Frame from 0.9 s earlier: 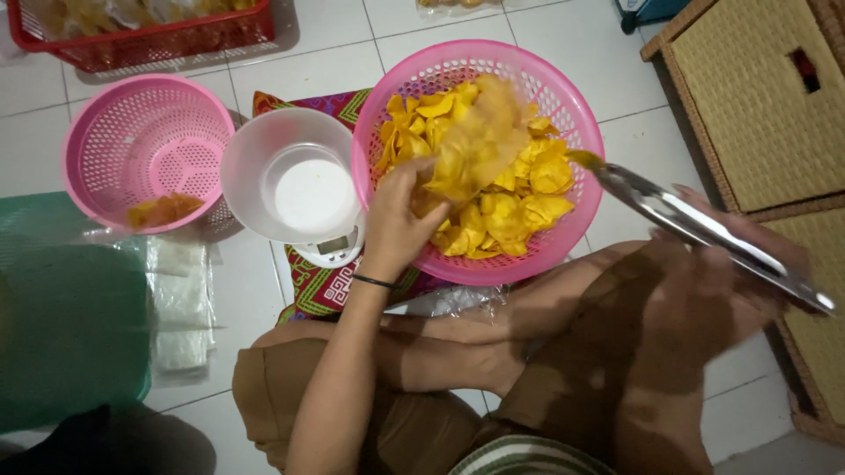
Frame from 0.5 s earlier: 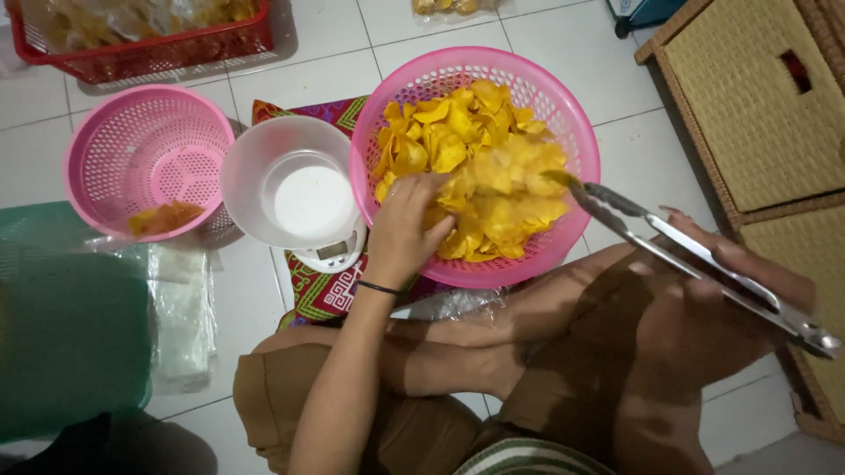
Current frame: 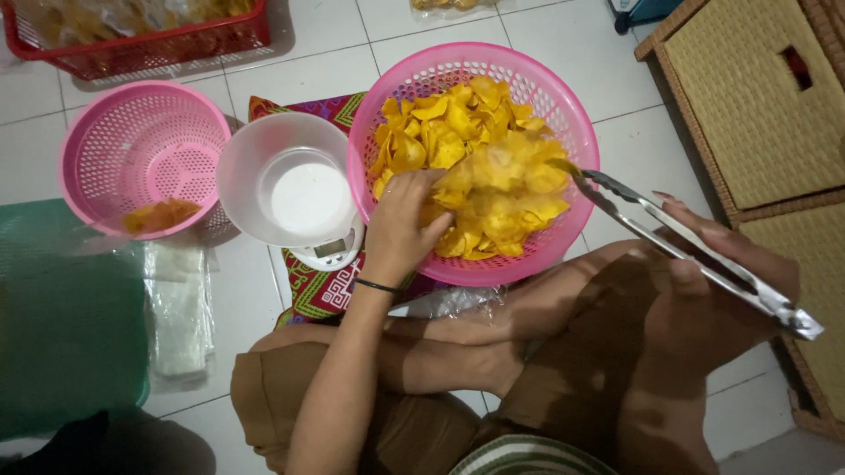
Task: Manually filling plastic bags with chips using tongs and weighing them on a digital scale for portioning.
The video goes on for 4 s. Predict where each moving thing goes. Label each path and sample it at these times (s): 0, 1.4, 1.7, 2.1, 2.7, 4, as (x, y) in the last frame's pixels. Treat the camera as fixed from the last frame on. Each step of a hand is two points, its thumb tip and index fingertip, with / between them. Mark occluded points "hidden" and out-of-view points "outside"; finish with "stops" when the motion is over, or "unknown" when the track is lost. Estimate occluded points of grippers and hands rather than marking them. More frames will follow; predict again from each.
metal tongs: (687, 248) (564, 231) (513, 225) (528, 223) (541, 218) (671, 220)
clear plastic bag of chips: (499, 178) (409, 129) (413, 132) (417, 128) (419, 129) (411, 123)
left hand: (444, 216)/(437, 172) (431, 189)/(392, 147) (434, 188)/(395, 159) (437, 190)/(396, 154) (437, 191)/(398, 153) (433, 184)/(399, 152)
right hand: (682, 257)/(727, 234) (549, 252)/(572, 212) (495, 252)/(511, 206) (507, 239)/(518, 209) (521, 226)/(534, 205) (662, 229)/(700, 212)

